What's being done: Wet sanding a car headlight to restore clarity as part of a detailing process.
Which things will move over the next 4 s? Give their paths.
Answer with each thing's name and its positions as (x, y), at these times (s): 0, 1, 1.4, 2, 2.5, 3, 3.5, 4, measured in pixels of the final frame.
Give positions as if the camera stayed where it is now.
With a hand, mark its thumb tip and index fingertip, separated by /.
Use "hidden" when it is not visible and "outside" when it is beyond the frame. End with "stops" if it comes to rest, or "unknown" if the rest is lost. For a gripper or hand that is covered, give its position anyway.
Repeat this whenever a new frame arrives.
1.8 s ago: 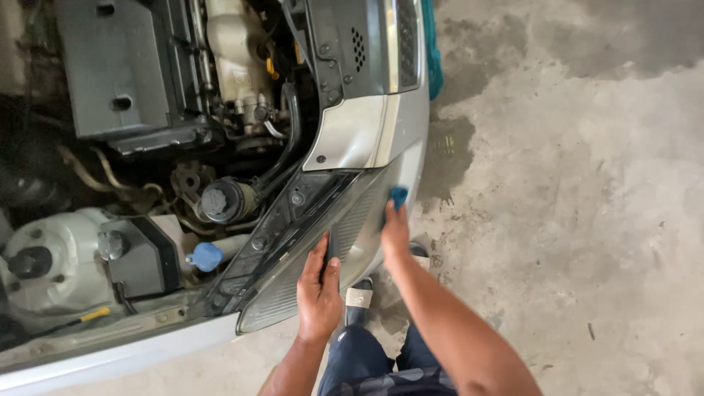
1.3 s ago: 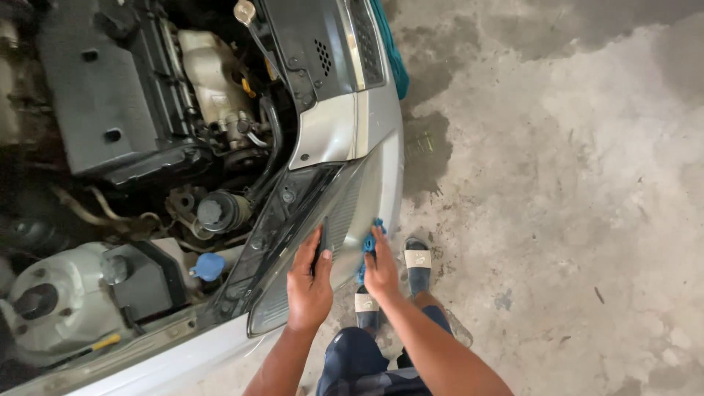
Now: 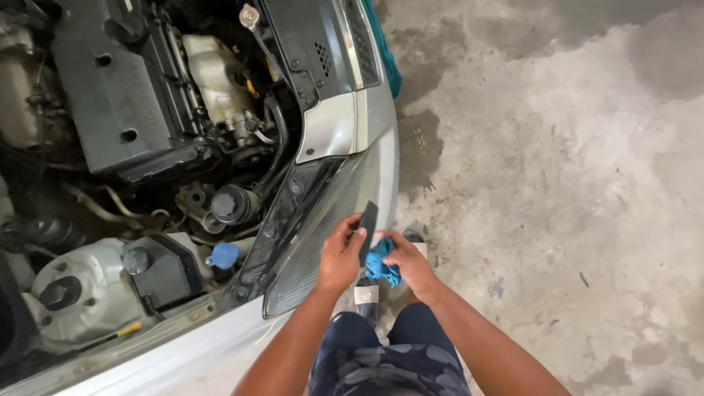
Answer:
small blue cloth: (382, 262) (401, 270) (363, 240) (347, 160) (357, 152) (362, 143) (365, 142) (369, 143)
dark gray sandpaper pad: (367, 228) (400, 237) (417, 196) (373, 178) (371, 172) (375, 172) (379, 155) (382, 151)
left hand: (363, 230)/(363, 216) (410, 281)/(400, 254) (356, 244)/(353, 230) (346, 195)/(351, 173) (358, 173)/(354, 163) (363, 163)/(361, 147) (364, 162)/(363, 147) (366, 163)/(366, 150)
right hand: (386, 257)/(376, 237) (406, 236)/(401, 234) (416, 196)/(421, 200) (369, 185)/(376, 177) (366, 174)/(374, 162) (370, 172)/(372, 159) (373, 156)/(374, 142) (376, 154)/(375, 137)

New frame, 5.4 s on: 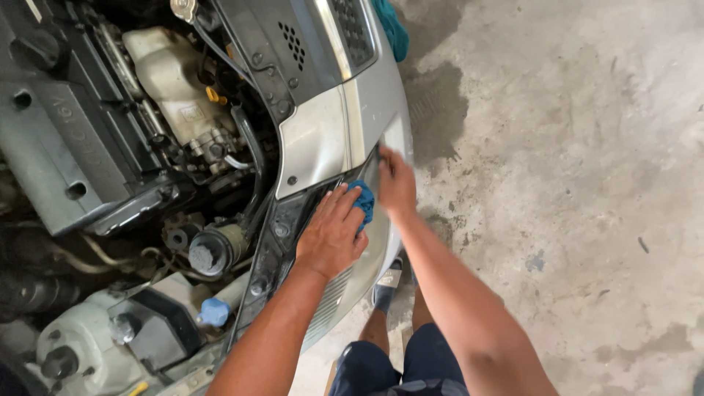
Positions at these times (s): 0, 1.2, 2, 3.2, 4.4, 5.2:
dark gray sandpaper pad: (385, 163) (385, 151) (384, 208) (383, 162) (388, 156) (388, 163)
right hand: (384, 167)/(382, 154) (387, 156)/(385, 145) (380, 206)/(379, 187) (384, 169)/(383, 153) (389, 156)/(386, 143) (393, 170)/(388, 150)

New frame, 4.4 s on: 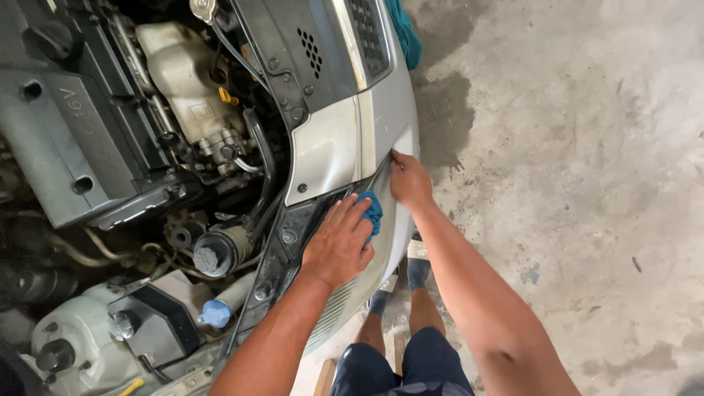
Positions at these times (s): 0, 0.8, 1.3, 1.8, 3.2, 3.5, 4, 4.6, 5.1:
dark gray sandpaper pad: (394, 161) (394, 168) (398, 161) (397, 163) (395, 186) (394, 172) (392, 190) (392, 178) (392, 196)
left hand: (367, 244)/(366, 227) (367, 242)/(365, 226) (369, 241)/(368, 224) (369, 242)/(367, 227) (368, 246)/(368, 227) (369, 245)/(368, 226) (370, 243)/(369, 225) (370, 246)/(369, 228) (372, 245)/(378, 218)
right hand: (395, 161)/(392, 148) (398, 175)/(394, 155) (402, 169)/(396, 149) (402, 170)/(395, 154) (400, 194)/(394, 177) (397, 178)/(394, 161) (394, 198)/(389, 179) (396, 186)/(388, 167) (395, 201)/(390, 184)

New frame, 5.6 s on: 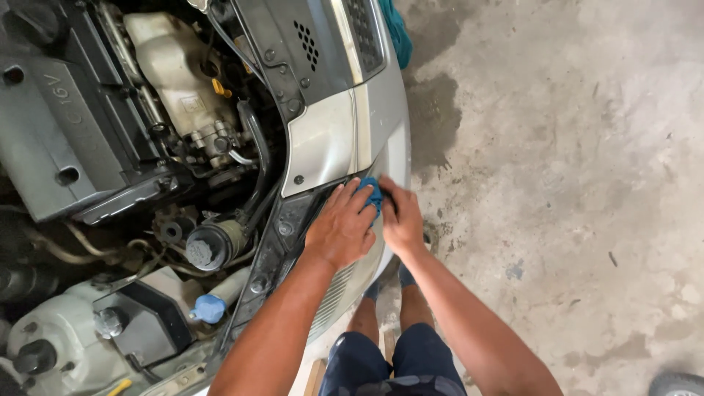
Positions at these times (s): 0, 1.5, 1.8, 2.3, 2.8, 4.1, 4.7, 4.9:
small blue cloth: (372, 196) (369, 215) (370, 217) (369, 219) (364, 220) (363, 231) (365, 220) (372, 205)
dark gray sandpaper pad: (386, 196) (386, 205) (386, 194) (384, 211) (382, 201) (387, 180) (386, 217) (396, 178)
left hand: (370, 232)/(373, 206) (364, 252)/(368, 230) (366, 252)/(368, 228) (365, 253)/(368, 230) (363, 254)/(365, 231) (360, 262)/(361, 242) (363, 252)/(366, 225) (370, 238)/(373, 209)
right hand: (388, 200)/(383, 182) (388, 211)/(383, 186) (390, 198)/(386, 175) (386, 224)/(378, 199) (382, 218)/(375, 192) (386, 200)/(381, 171) (385, 232)/(378, 208) (398, 186)/(395, 165)

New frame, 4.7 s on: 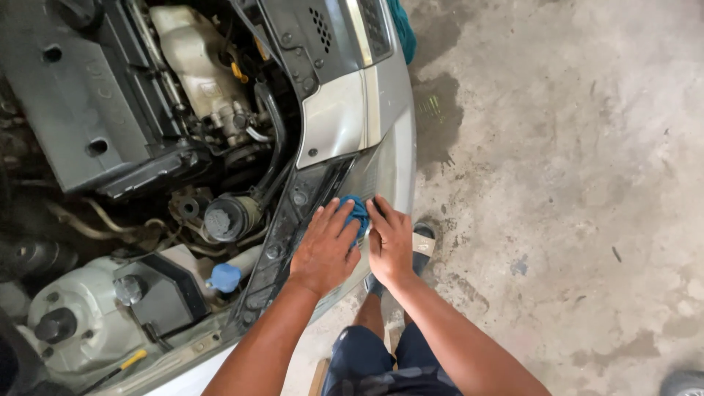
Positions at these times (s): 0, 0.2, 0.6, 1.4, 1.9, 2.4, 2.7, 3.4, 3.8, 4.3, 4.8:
small blue cloth: (355, 216) (362, 201) (363, 190) (363, 191) (364, 185) stops
dark gray sandpaper pad: (376, 212) (386, 174) (378, 169) (377, 163) (381, 160) (386, 155) (386, 156) (387, 150) (386, 149) (385, 155) (385, 158)
left hand: (355, 247)/(356, 221) (361, 233)/(363, 204) (362, 221)/(361, 200) (363, 221)/(364, 197) (364, 216)/(364, 195) stops
right hand: (376, 227)/(368, 203) (388, 181)/(384, 160) (381, 180)/(375, 159) (380, 171)/(374, 151) (383, 165)/(379, 148) (388, 160)/(385, 144) (390, 160)/(386, 146) (390, 155)/(384, 140) (390, 157)/(381, 141) stops

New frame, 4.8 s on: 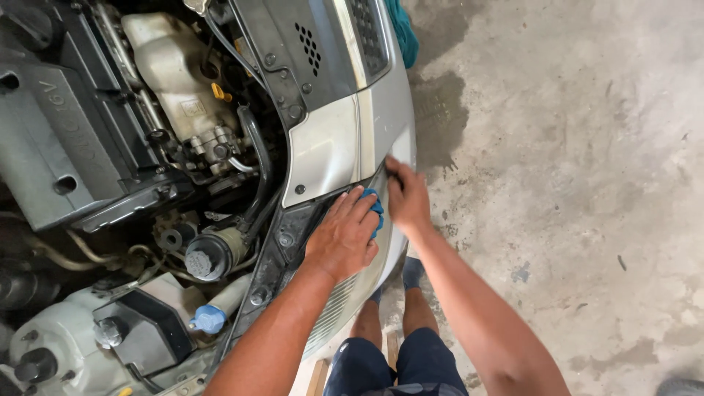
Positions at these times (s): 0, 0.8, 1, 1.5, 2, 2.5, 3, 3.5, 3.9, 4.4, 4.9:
small blue cloth: (373, 209) (374, 209) (373, 208) (375, 211) (375, 211) (375, 211) (377, 216) (378, 216) (372, 217) (352, 248) (351, 251)
dark gray sandpaper pad: (393, 178) (391, 202) (395, 154) (398, 157) (398, 164) (395, 189) (394, 193) (397, 188) hidden hidden hidden
left hand: (372, 244)/(374, 219) (372, 242)/(375, 216) (371, 241)/(373, 220) (373, 245)/(375, 220) (372, 244)/(376, 222) (374, 246)/(375, 221) (374, 249)/(378, 222) (374, 251)/(376, 227) (372, 254)/(369, 230) (349, 281)/(347, 262) (348, 281)/(346, 263)
right hand: (394, 179)/(389, 163) (391, 207)/(387, 190) (396, 160)/(392, 146) (397, 165)/(395, 151) (401, 170)/(398, 160) (397, 192)/(395, 178) (395, 193)/(394, 178) (394, 189)/(395, 173) (386, 226)/(386, 206) (375, 248)/(371, 232) (372, 255)/(369, 233)

